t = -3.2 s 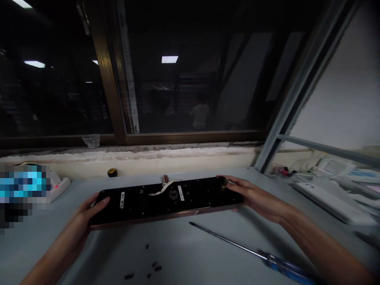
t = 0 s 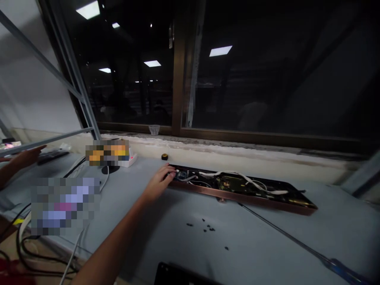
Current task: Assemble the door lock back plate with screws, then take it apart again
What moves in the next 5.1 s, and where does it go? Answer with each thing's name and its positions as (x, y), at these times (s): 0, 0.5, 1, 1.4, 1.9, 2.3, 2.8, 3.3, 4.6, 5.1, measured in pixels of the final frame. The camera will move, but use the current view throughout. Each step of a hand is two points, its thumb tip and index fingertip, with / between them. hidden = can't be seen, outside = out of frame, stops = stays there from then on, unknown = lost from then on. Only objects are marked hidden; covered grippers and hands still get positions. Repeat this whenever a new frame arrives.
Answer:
copper-edged door lock body: (229, 188) (231, 188) (225, 184) (225, 184) (222, 182) (227, 184) (222, 182) (227, 182) (225, 179) (227, 181)
round dark metal hub: (229, 183) (229, 183) (229, 183) (227, 180) (259, 202) (257, 222) (256, 241) stops
brass-coloured metal plate: (240, 186) (240, 186) (240, 186) (240, 186) (240, 186) (240, 186) (239, 180) (295, 245) stops
left hand: (174, 173)/(178, 173) (174, 173)/(177, 174) (172, 169)/(176, 167) (173, 170)/(176, 169) (172, 171)/(177, 171) (171, 170)/(176, 171) (171, 171)/(175, 172) (173, 170)/(176, 170) (174, 161)/(175, 161) (199, 178)/(195, 178)

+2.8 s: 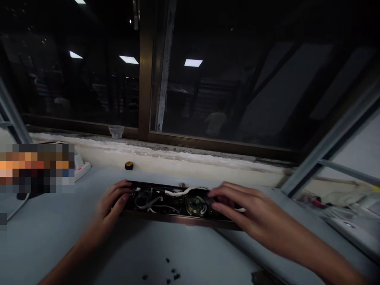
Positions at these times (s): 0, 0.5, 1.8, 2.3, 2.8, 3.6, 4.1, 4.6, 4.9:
copper-edged door lock body: (189, 206) (195, 207) (193, 198) (195, 201) (195, 199) (194, 198) (195, 198) (193, 198) (190, 198)
brass-coloured metal plate: (208, 204) outside (263, 281) stops
short grey ribbon cable: (148, 203) (148, 203) (148, 203) hidden hidden hidden hidden (139, 249) (134, 263)
left hand: (125, 196)/(133, 195) (127, 195)/(134, 192) (134, 178)/(137, 176) (164, 199)/(159, 199) (162, 197)/(156, 204) (147, 190)/(141, 196) (150, 188)/(147, 192) (141, 227)/(131, 245) (135, 192)/(130, 200)
right hand: (214, 208)/(205, 204) (255, 268)/(240, 254) (248, 197)/(240, 187) (241, 249)/(251, 257) unknown

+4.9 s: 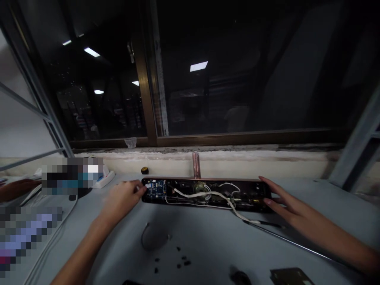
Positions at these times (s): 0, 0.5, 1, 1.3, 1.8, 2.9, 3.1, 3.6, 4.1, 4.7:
copper-edged door lock body: (203, 194) (206, 194) (206, 194) (205, 195) (204, 193) (193, 194) stops
white-wrapped cable with black ends: (227, 199) (227, 199) (227, 199) (227, 199) (227, 199) hidden hidden (208, 196) (212, 195) (212, 198)
left hand: (146, 187)/(143, 195) (164, 184)/(168, 183) (166, 182)/(169, 184) (165, 183)/(168, 184) (164, 184)/(170, 184) (165, 186)/(162, 182) stops
right hand: (266, 197)/(261, 177) (265, 197)/(259, 177) (265, 198)/(260, 177) (263, 198)/(260, 177) (263, 200)/(263, 177) (175, 186)/(174, 187) (173, 181)/(173, 184) (173, 195)/(171, 194) (170, 186)/(172, 190) (170, 187)/(172, 190)

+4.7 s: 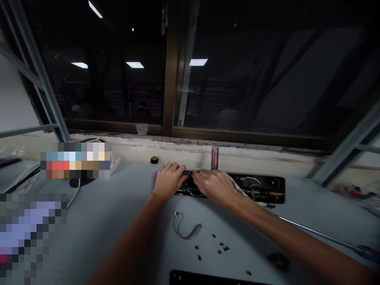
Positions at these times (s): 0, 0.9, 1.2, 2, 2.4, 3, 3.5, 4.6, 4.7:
copper-edged door lock body: (218, 186) (224, 184) (232, 184) (231, 184) (223, 185) (227, 183) (222, 184) (227, 183) (226, 183)
white-wrapped cable with black ends: (239, 188) (246, 192) (255, 208) (263, 213) stops
left hand: (187, 176)/(184, 171) (190, 174)/(196, 168) (228, 217)/(228, 208) (180, 182)/(182, 184) (204, 192)/(204, 194) (213, 185)/(206, 190) (212, 185)/(205, 190) (186, 185)/(184, 184) (186, 185)/(183, 185)
right hand: (196, 177)/(197, 180) (216, 194)/(213, 196) (225, 208)/(224, 214) (310, 178)/(300, 179) (290, 181)/(278, 172) (290, 181)/(277, 173) (282, 185)/(274, 171) (280, 186)/(273, 171) (279, 187)/(273, 171)

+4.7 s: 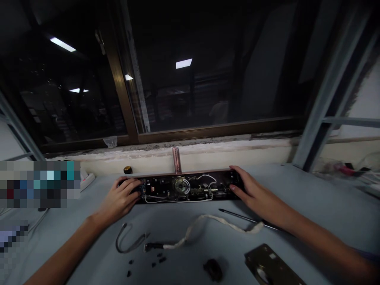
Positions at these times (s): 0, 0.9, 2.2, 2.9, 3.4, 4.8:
thin grey wire: hidden (156, 193) (158, 223) stops
long thin white wire: (178, 201) (178, 201) (178, 201) (179, 200) (178, 201) (173, 217)
left hand: (137, 196)/(140, 196) (136, 192)/(138, 195) (138, 194)/(141, 196) (145, 195)/(142, 206) (146, 197)/(142, 208) (130, 221)/(136, 226)

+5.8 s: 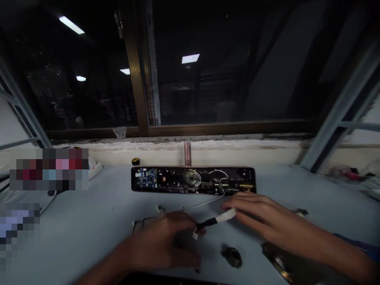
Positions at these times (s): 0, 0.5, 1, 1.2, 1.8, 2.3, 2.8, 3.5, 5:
white-wrapped cable with black ends: (243, 211) (249, 205) (247, 207) (245, 207) (246, 207) (244, 210) (242, 221) (243, 227) (246, 214)
short grey ribbon cable: (138, 224) hidden hidden hidden (109, 267) (112, 260) (112, 260) hidden hidden
thin grey wire: (171, 212) (171, 212) (171, 212) (171, 212) (171, 212) (153, 209) (162, 211) (165, 221) (165, 221)
left hand: (199, 264)/(207, 237) (186, 254)/(190, 264) (151, 256)/(163, 260) (149, 261)/(165, 260) (143, 227)/(147, 241) (131, 211)/(136, 217) (148, 209)/(157, 215) (120, 236)/(120, 242) (129, 173)/(130, 176)
right hand: (232, 212)/(219, 211) (236, 205)/(225, 203) (235, 208)/(223, 205) (235, 211)/(222, 207) (234, 210)/(222, 205) (235, 211)/(223, 210) (233, 222)/(219, 218) (251, 238)/(225, 232) (253, 179)/(248, 184)

